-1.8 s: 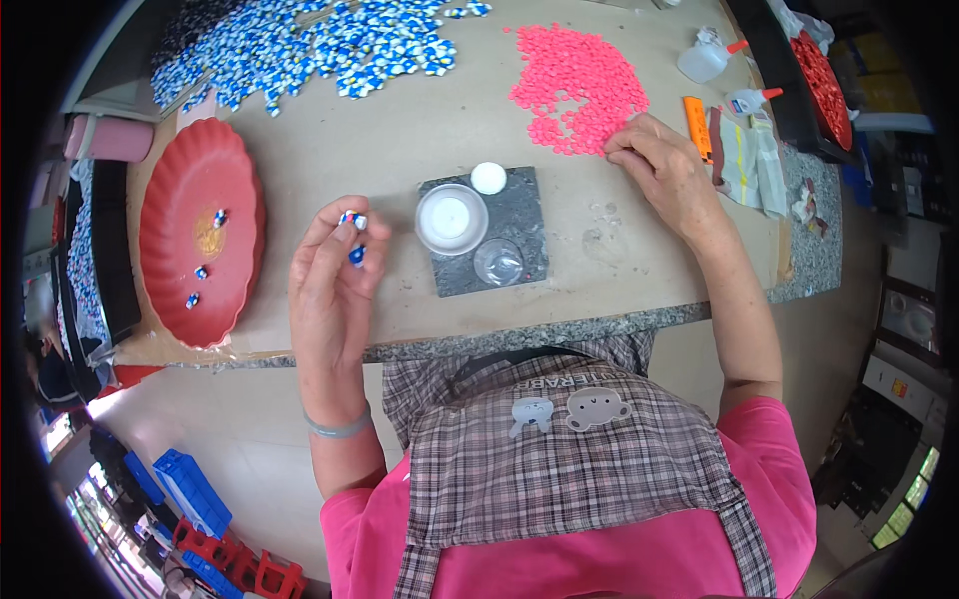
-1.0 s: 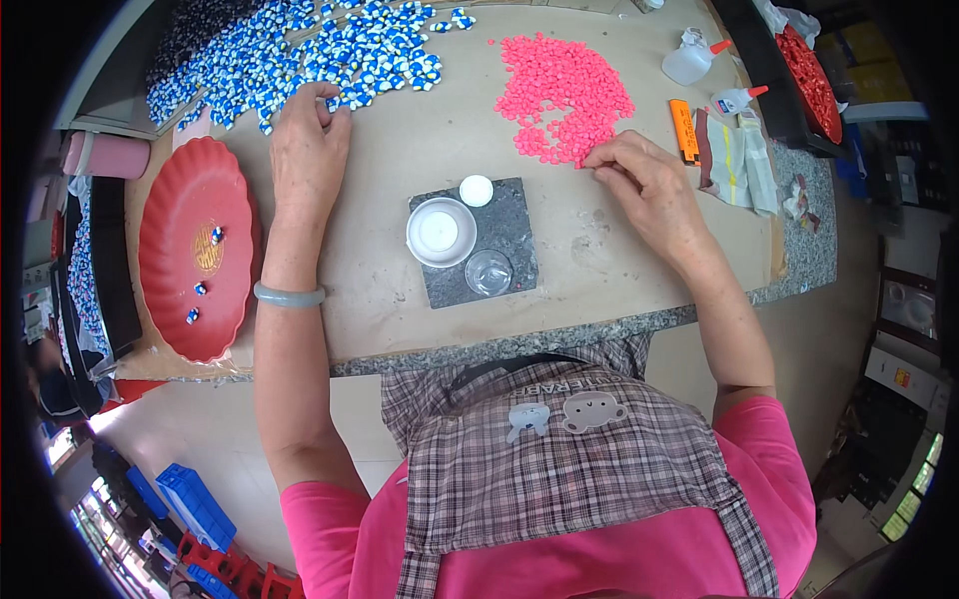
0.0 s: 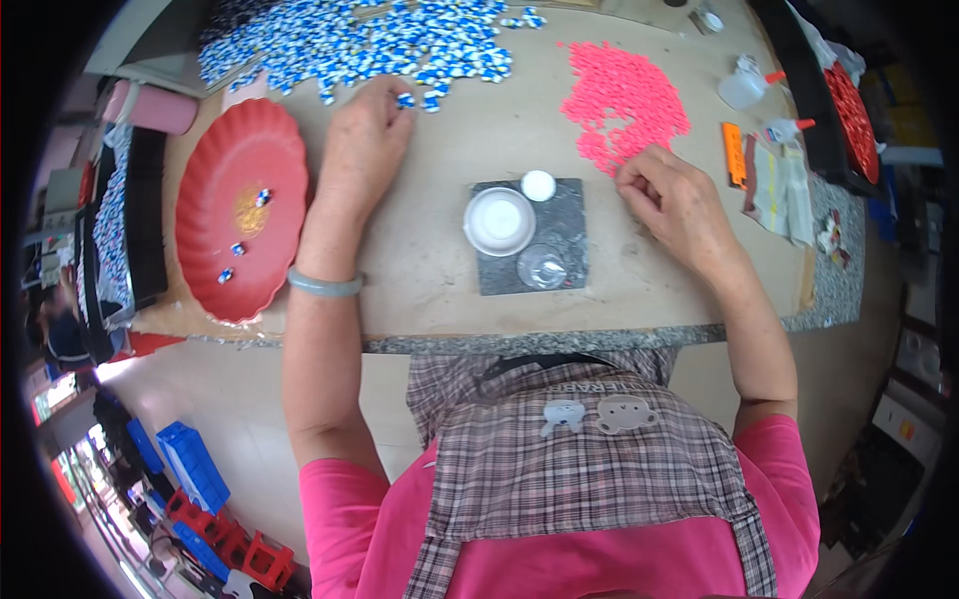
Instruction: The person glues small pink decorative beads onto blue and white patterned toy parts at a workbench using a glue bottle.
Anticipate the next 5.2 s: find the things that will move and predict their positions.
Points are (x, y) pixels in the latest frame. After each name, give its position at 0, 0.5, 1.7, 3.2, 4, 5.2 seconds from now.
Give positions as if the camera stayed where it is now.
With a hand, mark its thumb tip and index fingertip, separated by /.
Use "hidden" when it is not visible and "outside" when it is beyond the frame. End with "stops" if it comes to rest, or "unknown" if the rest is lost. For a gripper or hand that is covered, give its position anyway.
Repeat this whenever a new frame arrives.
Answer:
bunch of blue and white toy parts: (405, 100) (384, 114) (433, 232) (490, 285) (416, 256) hidden
blue and white toy part: (430, 105) (401, 114) (460, 228) (533, 270) (439, 220) hidden
small pink bead: hidden (608, 206) (588, 233) (550, 268) (418, 228) hidden
left hand: (407, 108)/(403, 94) (412, 119)/(397, 110) (457, 231)/(474, 204) (532, 279)/(543, 244) (402, 224)/(424, 196) (434, 106)/(419, 92)
right hand: (632, 189)/(637, 183) (616, 210)/(625, 208) (593, 229)/(592, 212) (561, 263)/(589, 236) (654, 182)/(660, 173) (615, 228)/(623, 221)

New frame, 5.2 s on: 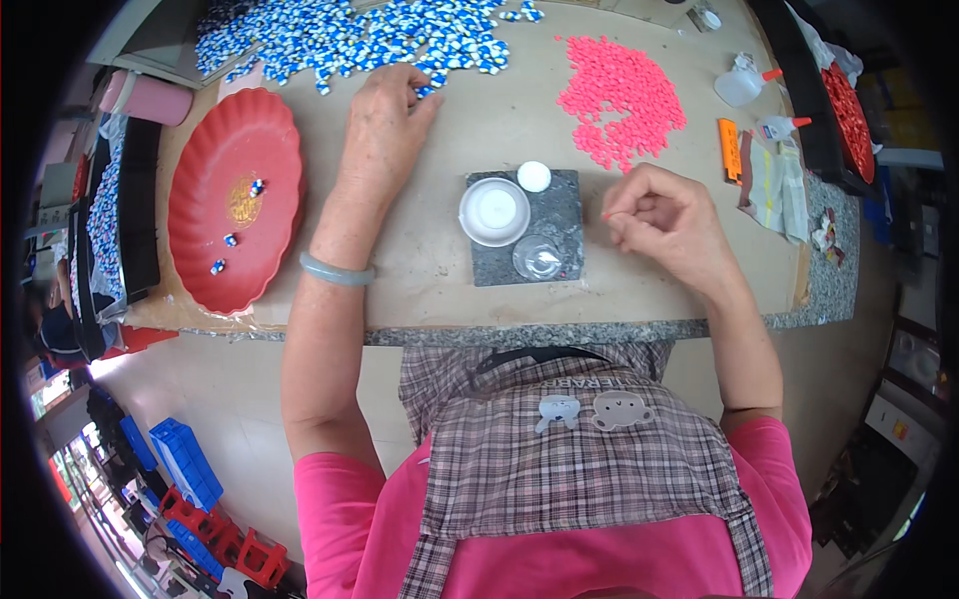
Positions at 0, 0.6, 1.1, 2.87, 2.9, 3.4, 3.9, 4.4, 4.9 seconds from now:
bunch of blue and white toy parts: hidden (394, 126) (381, 154) hidden hidden (399, 205) (413, 214) (437, 229) (451, 243)
blue and white toy part: (424, 91) (425, 116) (426, 143) hidden hidden (447, 196) (460, 208) (488, 227) (502, 235)
small pink bead: (605, 219) (590, 213) (664, 159) (601, 195) (601, 195) (600, 206) (595, 218) (575, 254) (566, 263)
left hand: (435, 97)/(421, 83) (431, 107)/(429, 107) (418, 133)/(423, 136) unknown
right hand: (614, 222)/(622, 215) (596, 211)/(597, 208) (668, 156)/(662, 158) (606, 191)/(608, 184) (606, 191)/(606, 183) (601, 202)/(599, 200) (597, 214)/(609, 193) (579, 248)/(603, 220) (573, 257)/(598, 227)

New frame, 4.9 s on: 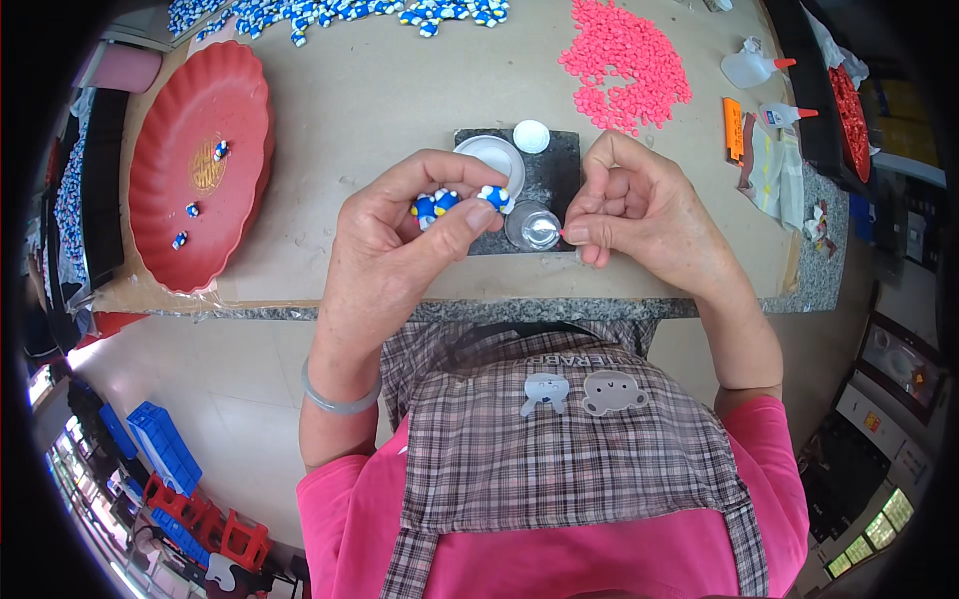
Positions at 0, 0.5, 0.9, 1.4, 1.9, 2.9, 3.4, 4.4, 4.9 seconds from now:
bunch of blue and white toy parts: (435, 207) (454, 215) (477, 222) (486, 222) (396, 189) (388, 32) (395, 28) (351, 164) (356, 206)
blue and white toy part: (496, 198) (520, 209) (539, 215) (541, 210) (408, 160) hidden hidden hidden hidden
blue and white toy part: hidden hidden hidden hidden hidden hidden hidden (392, 151) (390, 201)
small pink bead: (562, 232) (568, 226) (564, 224) (553, 216) (408, 160) hidden hidden hidden hidden
left hand: (487, 210)/(493, 185) (517, 224)/(519, 198) (535, 228)/(537, 203) (535, 227)/(530, 202) (393, 168)/(410, 150) (425, 24)/(410, 21) (430, 26)/(414, 26) (387, 145)/(392, 137) (377, 195)/(389, 177)
right hand: (570, 226)/(600, 195) (576, 221)/(611, 193) (577, 215)/(618, 185) (565, 209)/(605, 183) (647, 153)/(657, 144) (645, 146)/(644, 137) (647, 149)/(642, 138) (627, 155)/(637, 149) (644, 161)/(637, 145)

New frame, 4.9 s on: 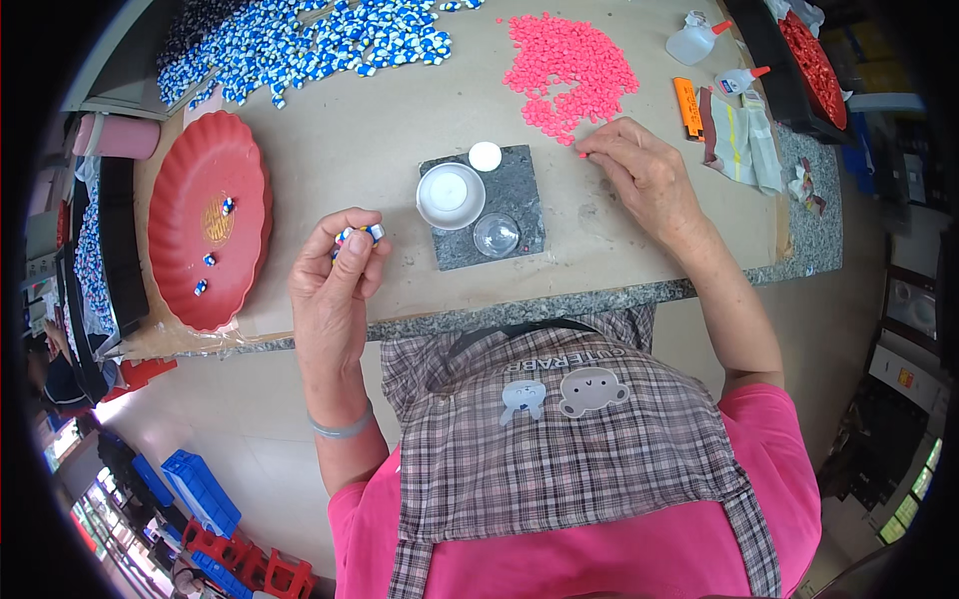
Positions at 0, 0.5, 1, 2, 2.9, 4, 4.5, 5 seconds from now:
bunch of blue and white toy parts: (345, 240) (360, 254) (378, 258) (397, 253) (392, 253) (392, 259) stops
blue and white toy part: (372, 232) (388, 242) (410, 245) (435, 241) (420, 246) stops
small pink bead: (583, 154) (585, 152) (570, 181) hidden (556, 195) (556, 195) (556, 195) (546, 195)
striped cloth rag: (740, 139) (740, 139) (740, 139) (740, 139) (743, 138) (743, 149) (739, 160) (739, 160)
left hand: (359, 228)/(370, 212) (383, 249)/(390, 222) (404, 251)/(413, 228) (428, 251)/(437, 222) (414, 256)/(419, 228) stops
right hand: (601, 157)/(590, 144) (599, 156)/(598, 151) (575, 180)/(561, 170) (588, 181)/(582, 180) (722, 141)/(725, 134) (733, 141)/(735, 133) (584, 203)/(585, 193) (563, 195)/(565, 189)

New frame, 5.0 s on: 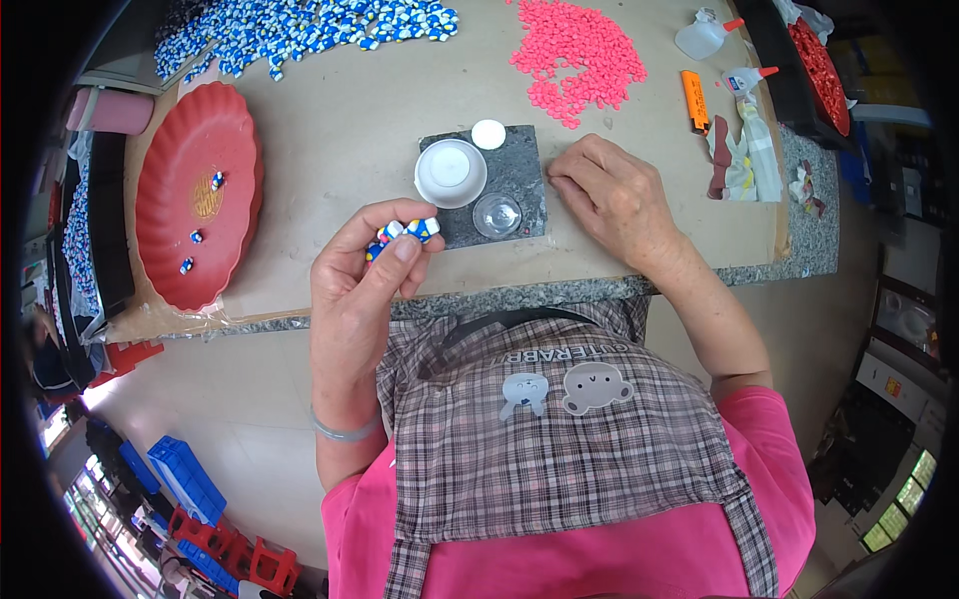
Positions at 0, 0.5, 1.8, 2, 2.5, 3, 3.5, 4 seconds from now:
bunch of blue and white toy parts: (385, 238) (394, 234) (387, 231) (389, 232) (397, 242) (397, 242) (405, 246) (451, 249)
blue and white toy part: (423, 229) (433, 224) (428, 221) (429, 221) (444, 224) (439, 227) (450, 229) (491, 232)
small pink bead: (550, 178) (559, 167) (559, 169) (555, 178) (540, 217) (524, 215) (519, 217) (500, 232)
left hand: (411, 237)/(425, 208) (420, 231)/(434, 203) (416, 227)/(431, 200) (416, 228)/(430, 200) (437, 236)/(445, 209) (436, 237)/(444, 212) (446, 244)/(452, 216) (484, 248)/(487, 215)
right hand: (566, 179)/(569, 174) (566, 168)/(566, 163) (563, 170)/(563, 164) (560, 175)/(570, 167) (548, 212)/(566, 188) (535, 218)/(554, 192) (532, 218)/(553, 194) (515, 233)/(537, 201)

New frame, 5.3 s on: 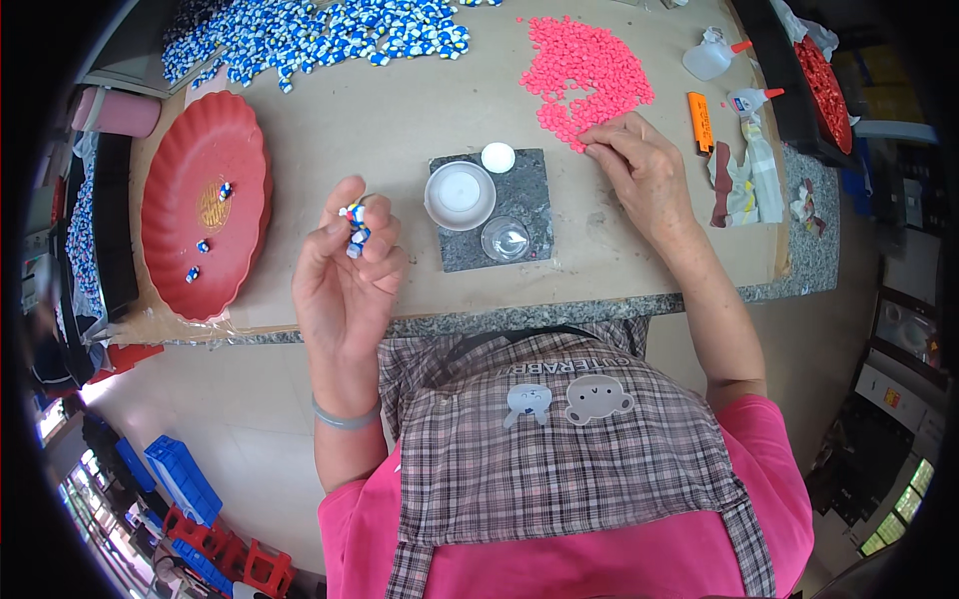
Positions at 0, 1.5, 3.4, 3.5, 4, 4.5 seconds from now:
bunch of blue and white toy parts: (357, 234) (336, 160) (386, 230) (393, 234) (442, 254) (464, 264)
blue and white toy part: hidden (349, 126) (431, 210) (443, 215) (496, 238) (503, 238)
small pink bead: hidden (572, 195) (537, 242) (537, 242) (517, 240) (514, 239)
left hand: (333, 220)/(349, 194) (332, 126)/(358, 119) (426, 218)/(434, 193) (439, 225)/(445, 200) (496, 250)/(493, 226) (501, 251)/(500, 225)
right hand: (600, 148)/(596, 136) (574, 187)/(574, 188) (545, 242)/(557, 202) (545, 243)/(556, 203) (528, 236)/(550, 191) (526, 232)/(544, 194)

